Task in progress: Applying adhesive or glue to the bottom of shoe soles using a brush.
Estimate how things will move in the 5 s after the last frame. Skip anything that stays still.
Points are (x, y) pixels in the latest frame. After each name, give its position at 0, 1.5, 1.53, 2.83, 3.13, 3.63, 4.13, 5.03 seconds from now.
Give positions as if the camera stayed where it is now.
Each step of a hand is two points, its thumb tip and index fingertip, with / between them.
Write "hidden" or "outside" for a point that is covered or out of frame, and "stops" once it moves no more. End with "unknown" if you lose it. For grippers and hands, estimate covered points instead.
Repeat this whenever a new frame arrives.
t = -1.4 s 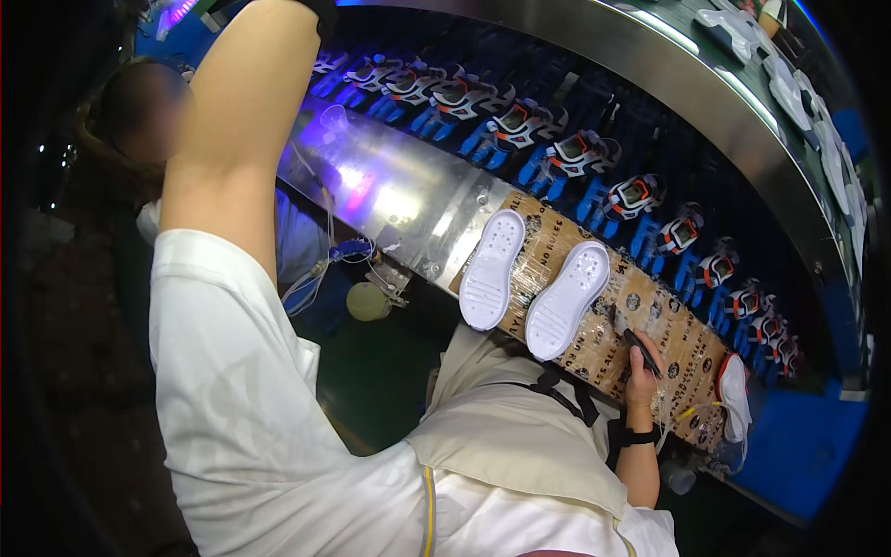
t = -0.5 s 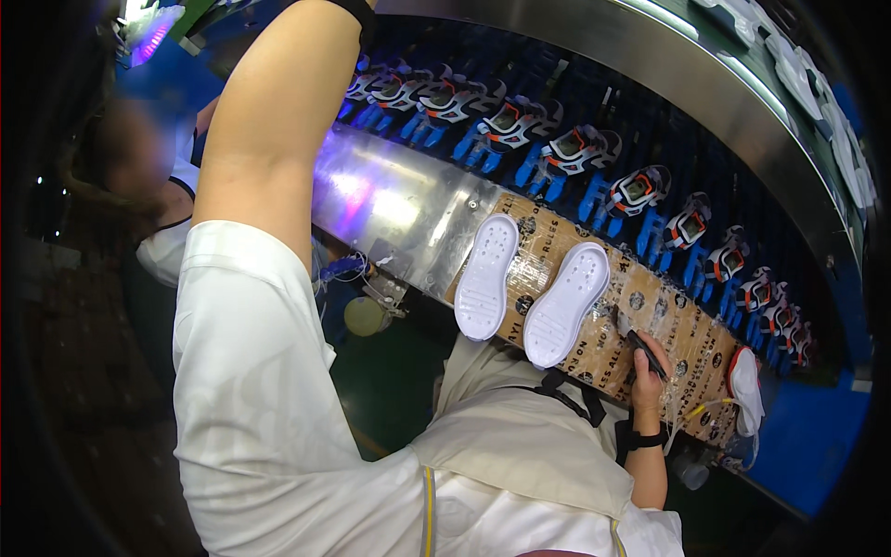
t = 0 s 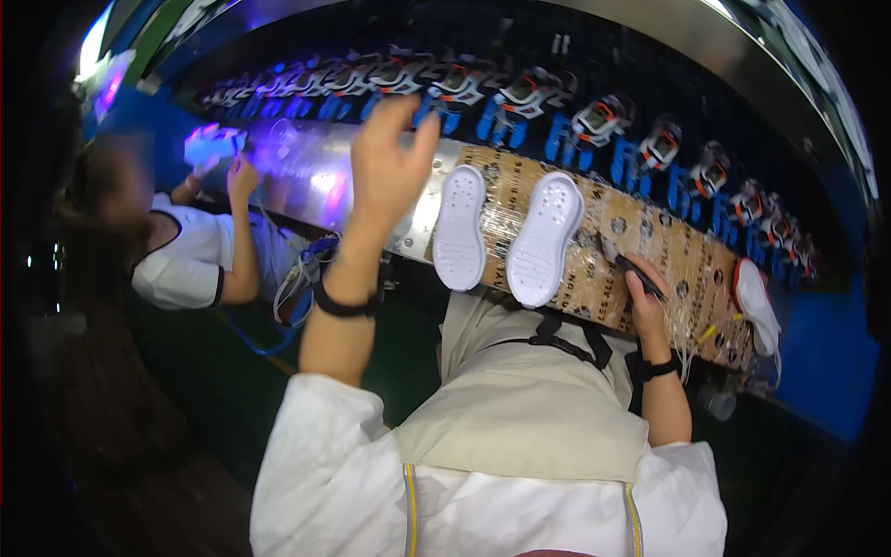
black glue brush with feed tube: (633, 272) (631, 268) (631, 268) (579, 219) (633, 242) (630, 241) (627, 246) (616, 231)
white shoe sole: (459, 227) (457, 196) (458, 193) (440, 217) (551, 267) (550, 252) (530, 239) (387, 194)
left hand: (430, 122)/(411, 102) (458, 199)/(459, 196) (459, 199)/(459, 193) (404, 214)/(449, 190) (515, 241)/(565, 242) (522, 237)/(563, 239) (491, 226)/(538, 224) (430, 246)/(448, 252)
right hand: (628, 272)/(627, 257) (625, 270)/(622, 253) (626, 270)/(623, 253) (564, 233)/(569, 202) (620, 246)/(628, 221) (616, 247)/(624, 219) (615, 251)/(624, 220) (645, 244)/(625, 213)

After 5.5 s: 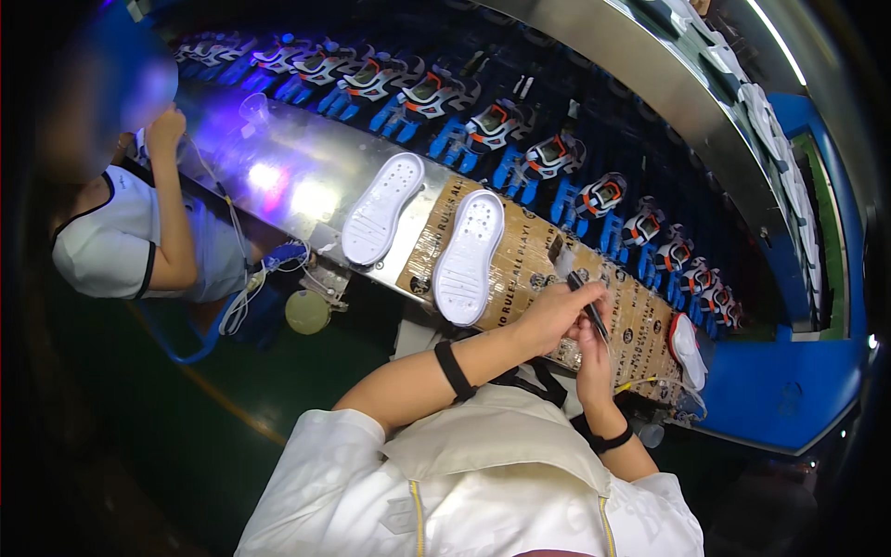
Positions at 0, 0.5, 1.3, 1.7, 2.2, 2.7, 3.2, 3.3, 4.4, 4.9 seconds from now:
black glue brush with feed tube: (585, 299) (584, 295) (598, 314) (598, 315) (603, 322) (606, 324) (604, 324) (604, 325) (615, 339) (610, 338)
left hand: (600, 282)/(608, 299) (601, 308)/(591, 318) (607, 331)/(584, 332) (607, 335)/(586, 333) (608, 339)/(589, 334) (609, 343)/(591, 335) (608, 343)/(588, 334) (609, 344)/(589, 335) (608, 360)/(603, 340) (609, 359)/(596, 343)
right hand: (579, 332)/(590, 301) (596, 285)/(590, 252) (453, 80)/(459, 79) (457, 80)/(454, 84) (382, 67)/(392, 62) (412, 57)/(407, 58) (415, 56)/(409, 60) (412, 59)/(407, 62) (349, 48)/(357, 46) (353, 49)/(357, 47)

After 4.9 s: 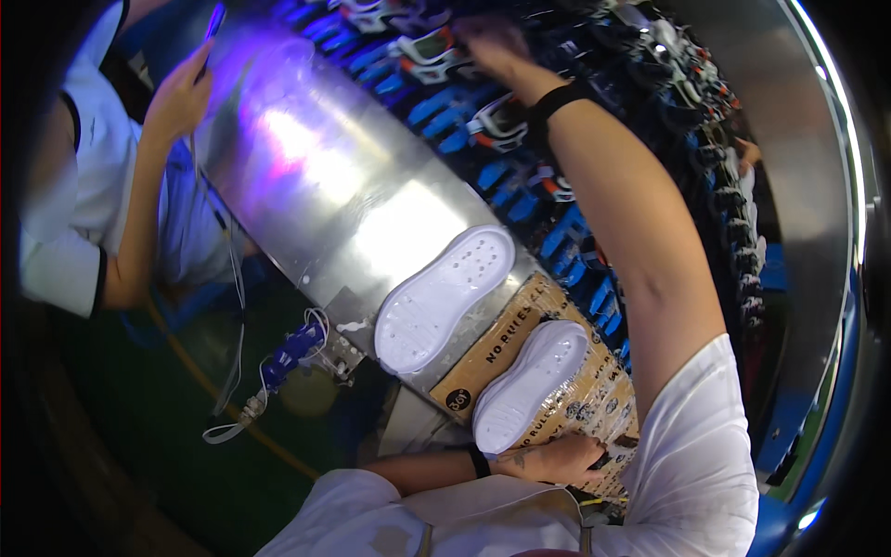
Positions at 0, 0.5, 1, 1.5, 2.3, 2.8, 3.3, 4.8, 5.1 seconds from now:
black glue brush with feed tube: (607, 457) (591, 445) (587, 425) (593, 423) (633, 471) (593, 426) (586, 440) (625, 446) (637, 461)
white shoe sole: hidden hidden hidden hidden hidden hidden hidden (772, 87) (581, 463)
left hand: (600, 477)/(591, 456) (591, 469)/(567, 457) (584, 446)/(574, 434) (594, 445)/(581, 434) (592, 482)/(582, 483) (348, 459)/(343, 447) (378, 418)/(371, 405) (789, 40)/(767, 30) (629, 407)/(627, 401)
right hand: (451, 27)/(454, 26) (531, 387)/(523, 339) (755, 46)/(745, 31) unknown

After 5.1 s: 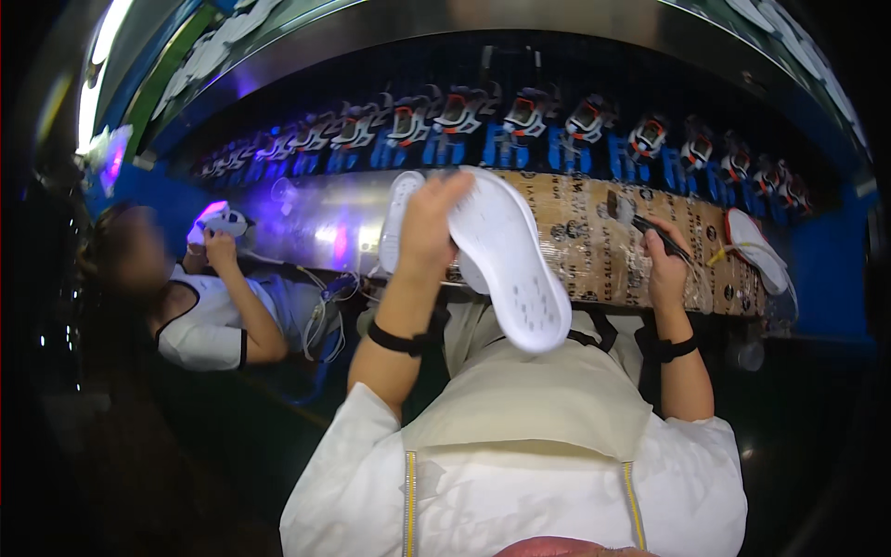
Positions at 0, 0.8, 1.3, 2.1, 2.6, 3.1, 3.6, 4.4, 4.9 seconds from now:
black glue brush with feed tube: (654, 233) (602, 212) (609, 209) (584, 257) (591, 291) (595, 269) (555, 294) (590, 285) (619, 277)
white shoe sole: (508, 258) (562, 244) (550, 241) (510, 207) (505, 165) (569, 171) (501, 158) (585, 188) (578, 196)
left hand: (465, 179)/(474, 179) (513, 191)/(570, 188) (495, 189)/(551, 184) (457, 161)/(540, 165) (434, 111)/(545, 122) (521, 79)/(604, 135) (426, 109)/(523, 100) (593, 110)/(622, 156) (593, 122)/(613, 166)
right hand: (647, 231)/(646, 219) (594, 215)/(591, 199) (596, 235)/(589, 209) (566, 284)/(557, 254) (581, 307)/(567, 283) (585, 286)/(574, 258) (548, 293)/(541, 261) (581, 292)/(566, 267) (608, 291)/(592, 268)

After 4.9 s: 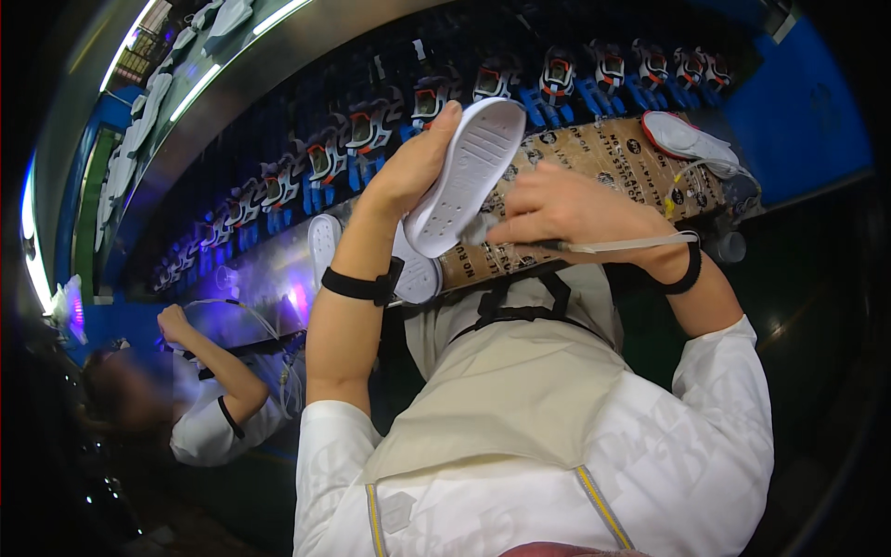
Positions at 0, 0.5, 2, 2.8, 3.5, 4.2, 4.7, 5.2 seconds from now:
black glue brush with feed tube: (529, 240) (585, 184) (477, 212) (481, 246) (508, 257) (543, 222) (535, 217) (529, 209)
stack of white shoe soles: (416, 270) (416, 270) (416, 270) (416, 270) (416, 270) (416, 270) (416, 270) (351, 244)
white shoe sole: (466, 175) (461, 220) (452, 205) (403, 181) (422, 152) (387, 187) (200, 56) (200, 56)
left hand: (448, 100)/(493, 130) (401, 215)/(466, 208) (425, 208)/(469, 181) (373, 191)/(422, 160) (368, 162)/(447, 144) (318, 189)/(385, 157) (298, 144)/(315, 113) (413, 268)/(399, 252)
right hand: (524, 257)/(496, 242) (576, 187)/(568, 176) (471, 209)/(457, 182) (475, 270)/(455, 244) (498, 283)/(469, 267) (547, 243)/(526, 213) (539, 227)/(526, 212) (532, 217)/(521, 203)

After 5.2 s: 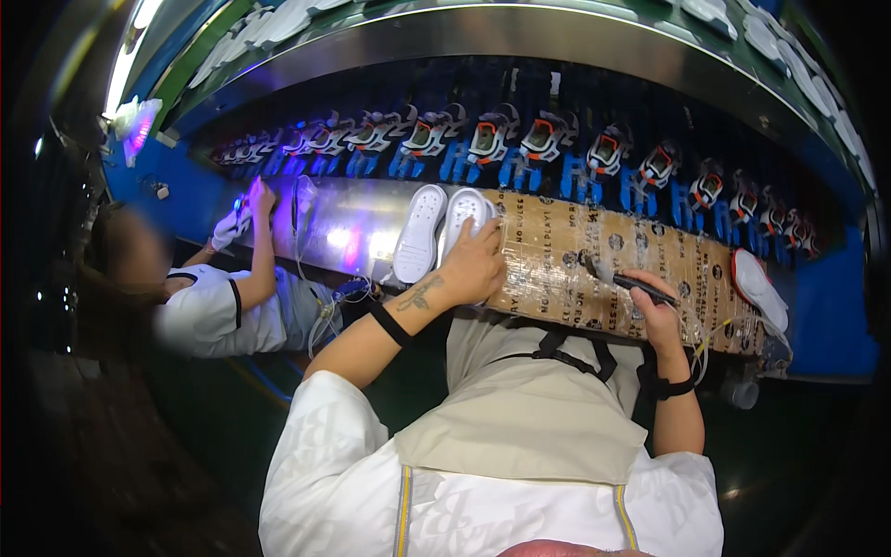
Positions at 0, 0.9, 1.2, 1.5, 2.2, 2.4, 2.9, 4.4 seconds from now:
black glue brush with feed tube: (631, 284) (635, 290) (637, 295) (630, 276) (654, 272) (650, 276) (592, 243) (578, 303)
stack of white shoe soles: (464, 230) (420, 234) stops
white shoe sole: outside outside outside outside (531, 295) (527, 294) (555, 277) (563, 214)
left hand: (502, 279)/(496, 259) (329, 12)/(330, 3) (293, 26)/(291, 20) (283, 28)/(281, 25) (499, 229)/(511, 220) (499, 250)/(545, 245) (508, 222)/(562, 221) (468, 160)/(542, 162)
right hand: (631, 291)/(626, 275) (631, 298)/(628, 282) (635, 301)/(631, 288) (631, 283)/(625, 269) (656, 273)/(649, 262) (652, 274)/(644, 262) (583, 244)/(576, 232) (566, 311)/(553, 287)

